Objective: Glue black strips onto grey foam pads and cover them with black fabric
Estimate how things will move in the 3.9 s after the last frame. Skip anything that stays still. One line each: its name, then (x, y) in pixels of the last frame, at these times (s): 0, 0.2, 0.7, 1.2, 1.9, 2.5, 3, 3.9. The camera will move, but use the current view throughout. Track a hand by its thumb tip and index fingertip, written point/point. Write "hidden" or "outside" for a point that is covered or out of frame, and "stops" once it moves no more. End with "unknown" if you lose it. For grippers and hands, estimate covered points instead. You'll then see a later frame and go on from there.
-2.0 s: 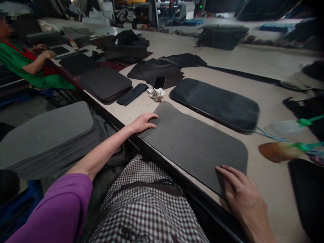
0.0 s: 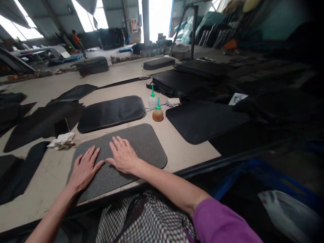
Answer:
grey foam pad: (119, 161) (118, 160) (119, 160) (118, 159) (121, 158) (123, 158) (121, 158) (125, 157)
amber glue bottle with green nozzle: (158, 114) (158, 114) (158, 114) (158, 114) (158, 114) (158, 112) (143, 126) (92, 164)
left hand: (101, 161)/(100, 149) (101, 161)/(99, 149) (101, 161)/(99, 149) (101, 161)/(99, 149) (101, 162)/(99, 150) (103, 162)/(100, 150) (101, 161)/(100, 149) (116, 172)/(110, 158)
right hand: (109, 159)/(113, 143) (116, 159)/(123, 142) (140, 147)/(148, 132) (135, 137)/(141, 125) (161, 153)/(161, 140) (152, 114)/(160, 109) (140, 130)/(139, 121) (74, 183)/(77, 163)

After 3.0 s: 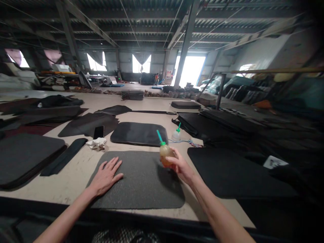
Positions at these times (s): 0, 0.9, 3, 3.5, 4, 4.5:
amber glue bottle with green nozzle: (167, 155) (112, 173) (109, 182) (124, 148) (128, 147) (160, 151)
left hand: (120, 174)/(121, 162) (131, 190)/(127, 174) unknown
right hand: (168, 157)/(166, 149) (105, 182)/(109, 165) (100, 181)/(107, 175) (117, 149)/(125, 143) (121, 150)/(127, 143) (155, 151)/(160, 146)

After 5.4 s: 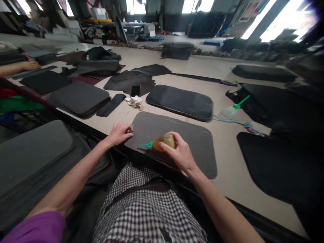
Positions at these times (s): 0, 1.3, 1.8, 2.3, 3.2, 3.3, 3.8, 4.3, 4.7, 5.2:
grey foam pad: (175, 142) (163, 138) (166, 139) (166, 140) (179, 144) (171, 140) stops
amber glue bottle with green nozzle: (165, 142) (259, 189) (236, 153) (253, 170) hidden hidden hidden (230, 134) stops
black fabric strip: (111, 105) (111, 105) (111, 105) (111, 105) (111, 105) (111, 105) (113, 103) (113, 99) (180, 161) (186, 180)
left hand: (133, 134)/(132, 132) (128, 135)/(128, 135) (162, 141)/(162, 135) (162, 141)/(162, 136) (144, 127)/(146, 125) (133, 121)/(136, 119) (109, 111)/(106, 108) (121, 103)/(123, 101) (181, 183)/(175, 183) (190, 152)/(183, 152)
right hand: (162, 143)/(167, 136) (272, 191)/(272, 183) (248, 151)/(253, 150) (263, 165)/(268, 162) unknown

